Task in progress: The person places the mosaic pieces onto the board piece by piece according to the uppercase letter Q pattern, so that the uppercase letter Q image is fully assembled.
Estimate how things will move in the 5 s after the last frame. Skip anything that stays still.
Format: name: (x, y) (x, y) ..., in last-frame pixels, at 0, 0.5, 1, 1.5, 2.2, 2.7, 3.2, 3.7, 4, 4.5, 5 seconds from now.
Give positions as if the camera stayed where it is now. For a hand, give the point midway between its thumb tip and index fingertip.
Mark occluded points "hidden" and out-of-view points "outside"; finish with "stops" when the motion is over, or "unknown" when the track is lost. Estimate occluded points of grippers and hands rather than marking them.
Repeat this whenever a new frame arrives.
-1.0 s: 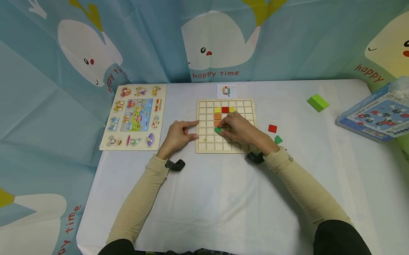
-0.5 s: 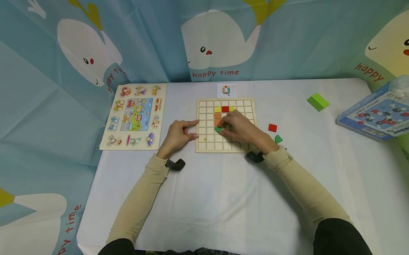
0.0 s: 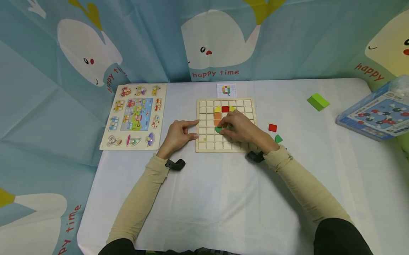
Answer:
red square mosaic piece: (272, 127) (272, 127) hidden hidden (273, 128) (272, 127) (270, 125) (270, 123) (265, 125) (253, 122) (241, 119)
right hand: (227, 131) (235, 128) (261, 123) (277, 126) (286, 130) (284, 129) (281, 128) (281, 125) (276, 126) (264, 122) (253, 120)

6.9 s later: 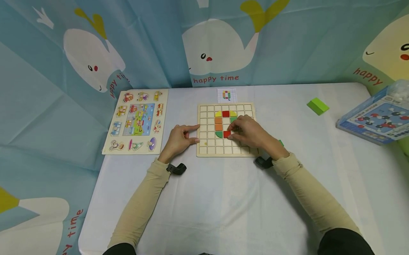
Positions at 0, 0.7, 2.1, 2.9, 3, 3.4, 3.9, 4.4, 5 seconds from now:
green quarter-circle mosaic piece: (281, 142) (281, 142) (279, 143) (274, 142) (273, 142) (273, 143) (271, 143) (271, 143) (264, 140)
right hand: (237, 135) (237, 135) (289, 144) (279, 144) (279, 144) (282, 145) (278, 145) (279, 145) (273, 140)

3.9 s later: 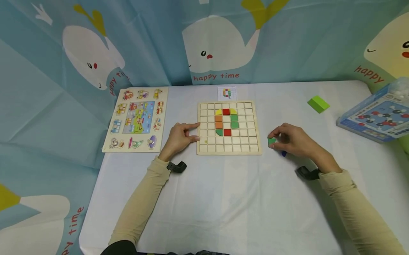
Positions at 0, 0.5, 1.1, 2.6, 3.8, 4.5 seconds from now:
green quarter-circle mosaic piece: (272, 141) (271, 141) (265, 138) (267, 137) (257, 127) (248, 126)
right hand: (278, 143) (279, 143) (274, 139) (272, 140) (263, 127) (255, 125)

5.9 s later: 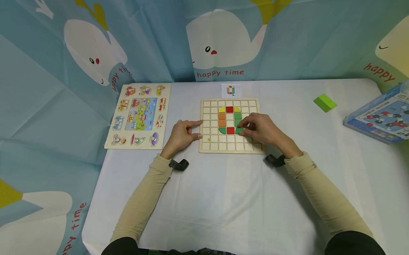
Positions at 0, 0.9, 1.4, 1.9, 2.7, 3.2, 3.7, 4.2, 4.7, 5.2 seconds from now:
blue semicircle mosaic piece: (288, 153) (288, 153) (288, 153) (288, 153) (287, 149) (284, 149) (273, 143) (255, 137) (247, 135) (240, 136)
right hand: (248, 131) (257, 130) (290, 135) (302, 152) (297, 152) (294, 151) (282, 145) (263, 140) (254, 138) (249, 140)

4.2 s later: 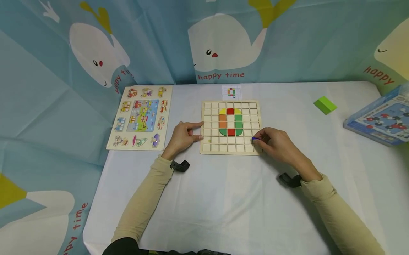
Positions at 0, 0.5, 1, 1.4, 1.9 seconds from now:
blue semicircle mosaic piece: (255, 139) (247, 137) (241, 138) (239, 140) (238, 140)
right hand: (263, 141) (255, 139) (249, 142) stops

